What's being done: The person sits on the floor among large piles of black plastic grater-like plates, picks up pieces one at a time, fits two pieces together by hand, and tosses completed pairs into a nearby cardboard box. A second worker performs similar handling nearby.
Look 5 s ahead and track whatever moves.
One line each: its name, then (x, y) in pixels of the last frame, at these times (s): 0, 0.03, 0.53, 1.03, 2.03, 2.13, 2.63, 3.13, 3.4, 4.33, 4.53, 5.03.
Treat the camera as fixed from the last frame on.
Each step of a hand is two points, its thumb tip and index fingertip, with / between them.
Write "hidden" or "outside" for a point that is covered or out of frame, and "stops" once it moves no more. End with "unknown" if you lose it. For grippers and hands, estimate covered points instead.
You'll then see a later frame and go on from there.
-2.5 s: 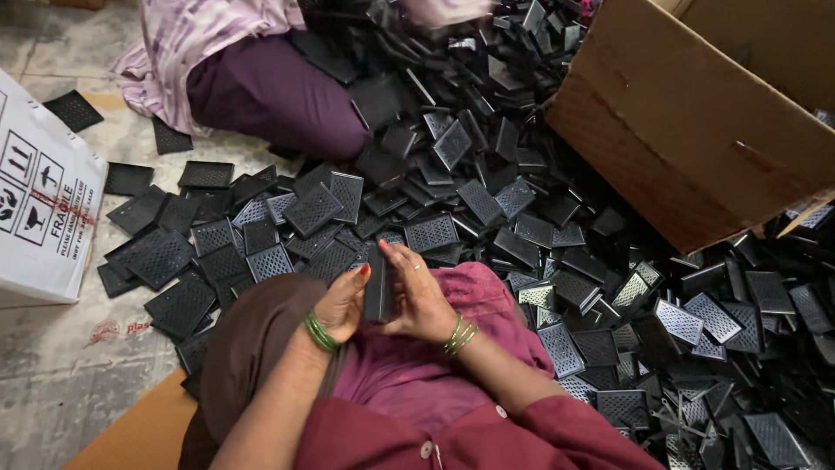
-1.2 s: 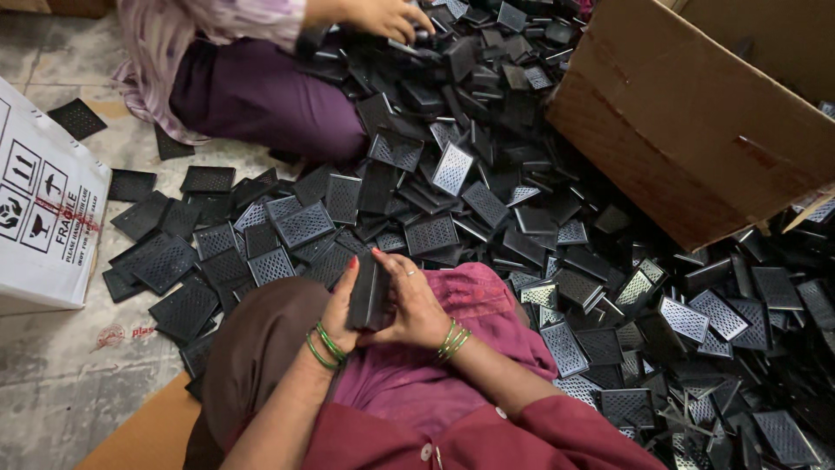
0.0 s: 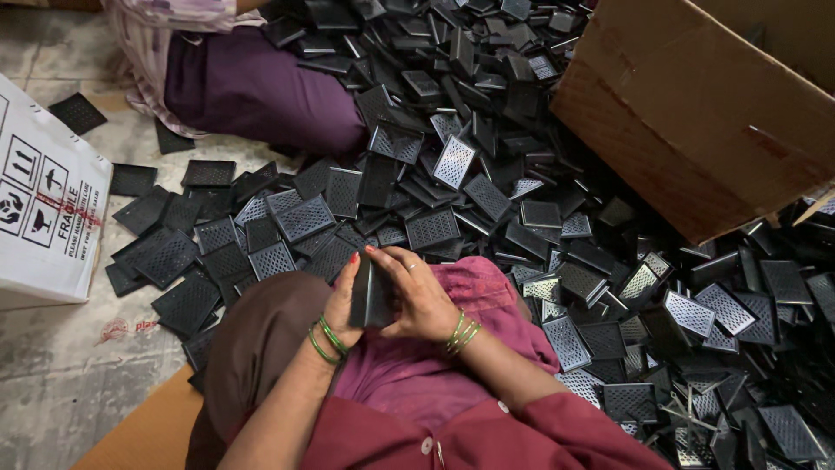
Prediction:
black perforated plastic plate: hidden hidden hidden hidden hidden hidden (371, 196) (299, 353) (332, 345) (365, 293) (365, 293) (358, 290)
black perforated plastic plate: (432, 228) (432, 228) (432, 228) (432, 228) (432, 228) (432, 228) (423, 245) (438, 229) (481, 291) (402, 264) (398, 224) (378, 288)
left hand: (352, 257)/(385, 260) (352, 257)/(385, 260) (341, 258)/(382, 264) (336, 252)/(346, 265) (390, 237)/(375, 238) (392, 213)/(377, 213) (383, 218)/(373, 212) (283, 340)/(265, 323) (338, 367)/(326, 315) (363, 306)/(354, 273) (355, 302)/(346, 271) (355, 310)/(351, 272)
right hand: (380, 331)/(372, 250) (380, 332)/(372, 250) (365, 345)/(368, 252) (378, 297)/(379, 270) unknown

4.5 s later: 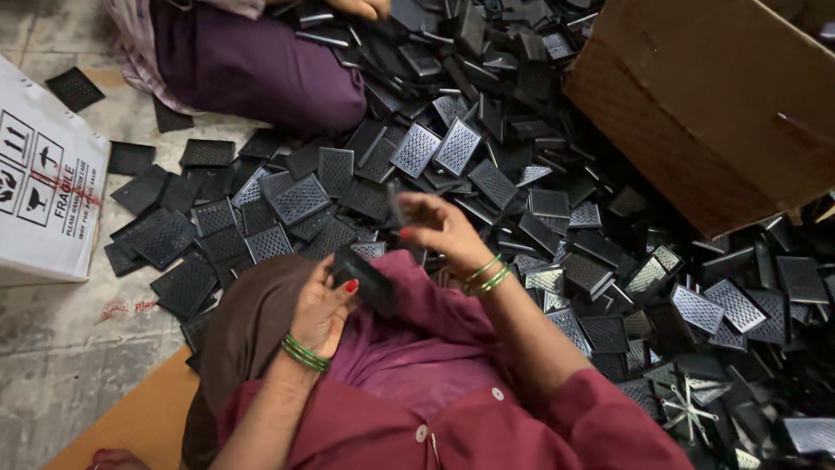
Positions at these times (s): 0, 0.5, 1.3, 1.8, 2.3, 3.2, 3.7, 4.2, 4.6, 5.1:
black perforated plastic plate: (363, 278) (355, 275) (388, 299) (483, 167) hidden hidden hidden hidden hidden hidden
black perforated plastic plate: (395, 209) (373, 274) (395, 296) (489, 167) hidden hidden hidden hidden hidden hidden
black plastic plate pair: hidden hidden hidden hidden (370, 211) (368, 236) (371, 228) (369, 224) (384, 245) (364, 252)
left hand: (352, 287)/(344, 255) (352, 295)/(349, 256) (363, 291)/(370, 277) (389, 244)/(384, 223) (374, 232)/(374, 225) (357, 226)/(365, 221) (373, 238)/(366, 214) (363, 248)/(361, 221) (373, 242)/(376, 236) (347, 226)/(345, 245)
right hand: (407, 238)/(398, 204) (377, 303)/(368, 257) (389, 265)/(385, 263) (509, 187)/(514, 157) (741, 78)/(798, 42) (372, 233)/(374, 216) (385, 223)/(386, 197) (373, 236)/(378, 204) (399, 218)/(396, 228) (376, 238)/(383, 238)

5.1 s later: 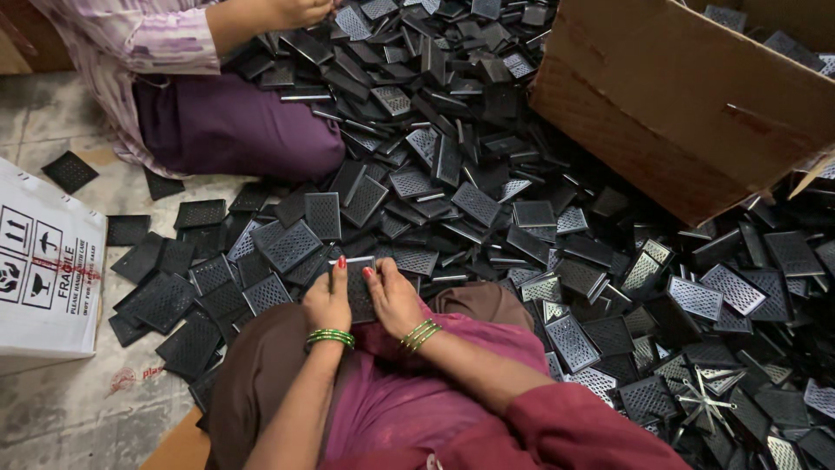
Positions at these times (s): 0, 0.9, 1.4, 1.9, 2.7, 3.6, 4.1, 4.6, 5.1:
black plastic plate pair: (359, 287) (378, 276) (389, 266) hidden hidden hidden hidden hidden hidden
black perforated plastic plate: hidden hidden hidden hidden (302, 377) (343, 381) (386, 308) (386, 310) (387, 331)
black perforated plastic plate: (446, 159) (446, 159) (446, 159) (446, 159) (447, 176) (438, 270) (396, 306) (396, 310) (395, 330)
left hand: (339, 264)/(341, 282) (360, 280)/(358, 274) (383, 272)/(376, 279) (398, 247)/(388, 221) (286, 357)/(291, 341) (338, 407)/(338, 361) (395, 335)/(380, 288) (397, 339)/(382, 291) (372, 300)/(362, 300)
right hand: (369, 272)/(376, 270) (374, 297)/(382, 239) (408, 252)/(411, 255) (802, 57)/(816, 41) (443, 194)/(464, 164) (445, 279)/(433, 235) (412, 344)/(393, 264) (412, 349)/(395, 268) (397, 355)/(391, 329)

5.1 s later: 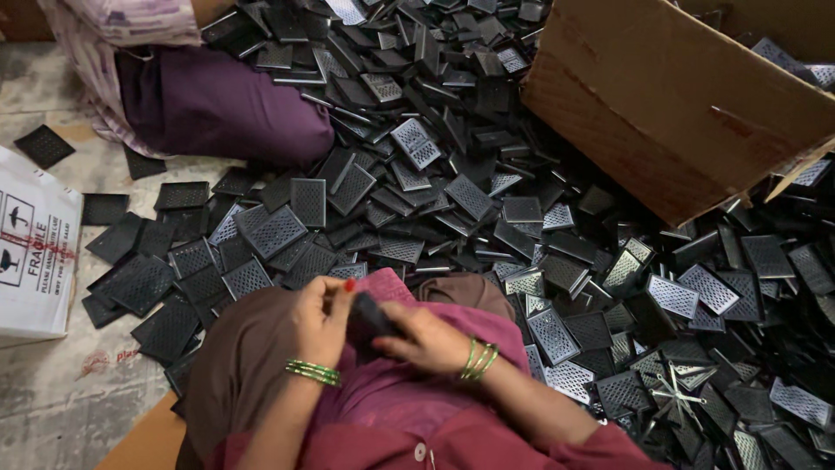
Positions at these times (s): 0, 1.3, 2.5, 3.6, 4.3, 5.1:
left hand: (353, 288)/(344, 288) (417, 230)/(393, 212) (307, 251)/(350, 249) (311, 269)/(351, 250) (327, 277)/(349, 262) (338, 271)/(352, 261)
right hand: (377, 344)/(371, 318) (544, 108)/(554, 98) (366, 310)/(377, 257) (368, 327)/(371, 266) (373, 335)/(374, 277) (369, 338)/(378, 262)

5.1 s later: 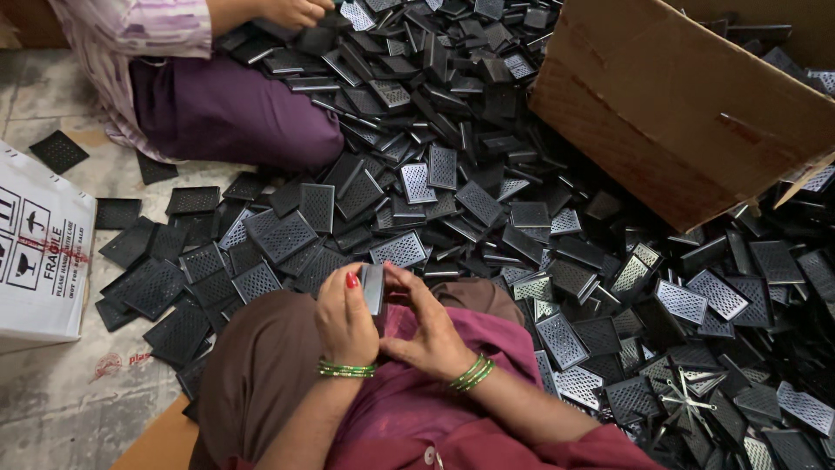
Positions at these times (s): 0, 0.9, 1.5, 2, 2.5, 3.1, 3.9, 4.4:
black plastic plate pair: (373, 292) (379, 294) (376, 280) (392, 277) hidden hidden hidden hidden
black perforated plastic plate: hidden hidden hidden hidden hidden (388, 271) (371, 267) (348, 388)
left hand: (349, 277)/(362, 267) (360, 285)/(371, 270) (363, 266)/(364, 282) (374, 239)/(370, 261) (368, 234)/(339, 216) (403, 285)/(385, 255) (373, 246)/(370, 243) (366, 406)/(334, 340)
right hand: (379, 344)/(388, 268) (383, 351)/(386, 263) (392, 309)/(387, 274) (404, 300)/(403, 269) unknown

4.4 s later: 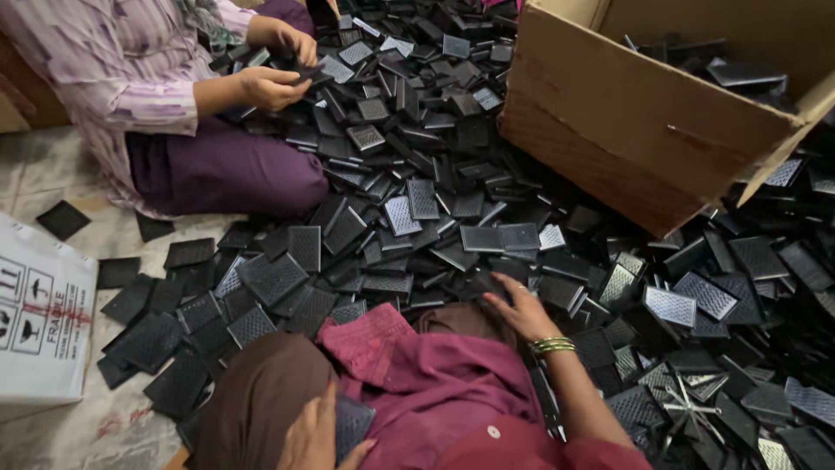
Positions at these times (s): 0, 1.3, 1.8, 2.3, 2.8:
black perforated plastic plate: (350, 426) (375, 375) (381, 386) (378, 390) (366, 420)
black perforated plastic plate: (488, 286) (386, 367) (390, 378) (389, 388) (368, 410)
left hand: (369, 443)/(332, 377) (398, 425)/(354, 347) (402, 424)/(356, 351) (388, 402)/(339, 361) (337, 365)/(316, 396)
right hand: (487, 301)/(496, 274) (418, 419)/(389, 343) (424, 446)/(388, 350) (400, 437)/(374, 376) (397, 425)/(382, 400)

